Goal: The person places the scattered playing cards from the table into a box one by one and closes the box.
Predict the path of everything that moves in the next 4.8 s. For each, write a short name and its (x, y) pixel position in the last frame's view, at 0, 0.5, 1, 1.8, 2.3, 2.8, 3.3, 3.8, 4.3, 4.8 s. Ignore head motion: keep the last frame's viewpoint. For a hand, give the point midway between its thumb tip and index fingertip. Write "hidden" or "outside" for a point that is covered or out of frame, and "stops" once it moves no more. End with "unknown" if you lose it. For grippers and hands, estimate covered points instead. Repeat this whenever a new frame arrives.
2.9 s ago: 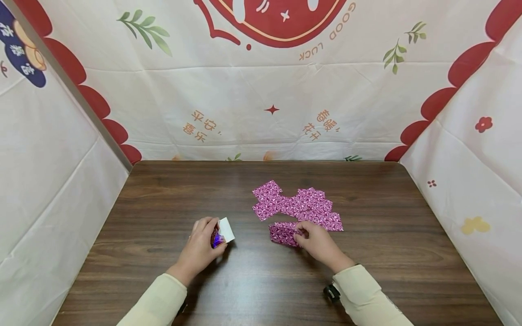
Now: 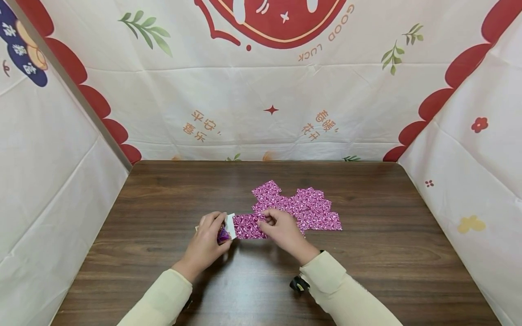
pink patterned playing card: (250, 226) (248, 226) (245, 226) (241, 226) (237, 225) hidden hidden hidden hidden hidden
right hand: (267, 223) (264, 220) (260, 220) (257, 220) (253, 219) (250, 220) (252, 221) (260, 223) (272, 223) (290, 218)

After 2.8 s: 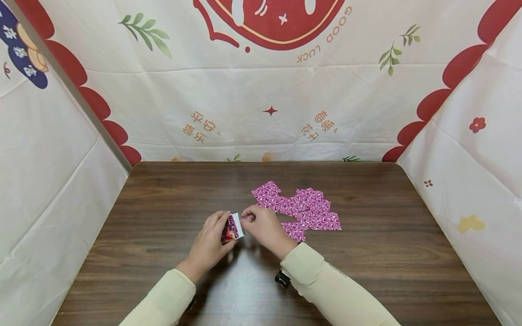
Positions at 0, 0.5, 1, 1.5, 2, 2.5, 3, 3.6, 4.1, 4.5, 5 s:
right hand: (250, 220) (252, 221) (260, 223) (272, 223) (289, 218) (302, 210) (305, 207) (312, 202) (306, 204) (303, 206) (302, 207)

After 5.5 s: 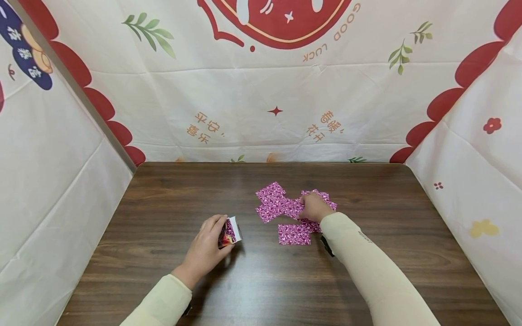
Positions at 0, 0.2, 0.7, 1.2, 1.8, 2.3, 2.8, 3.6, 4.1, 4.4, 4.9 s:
pink patterned playing card: (294, 209) (295, 208) (293, 204) (294, 203) (295, 206) (295, 207) (295, 205) (296, 206) (291, 210) (288, 212) (282, 218)

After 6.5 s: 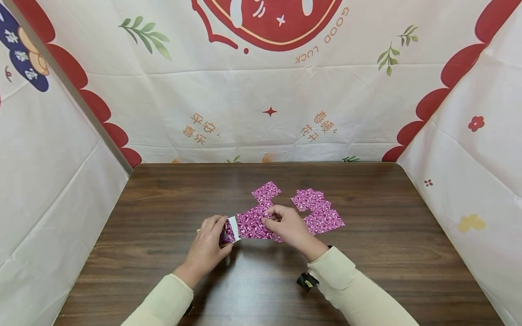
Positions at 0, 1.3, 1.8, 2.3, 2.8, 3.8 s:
pink patterned playing card: (254, 226) (247, 229) (246, 230) (243, 230) (239, 231) hidden
right hand: (272, 221) (263, 224) (261, 224) (259, 222) (255, 223) (257, 226)

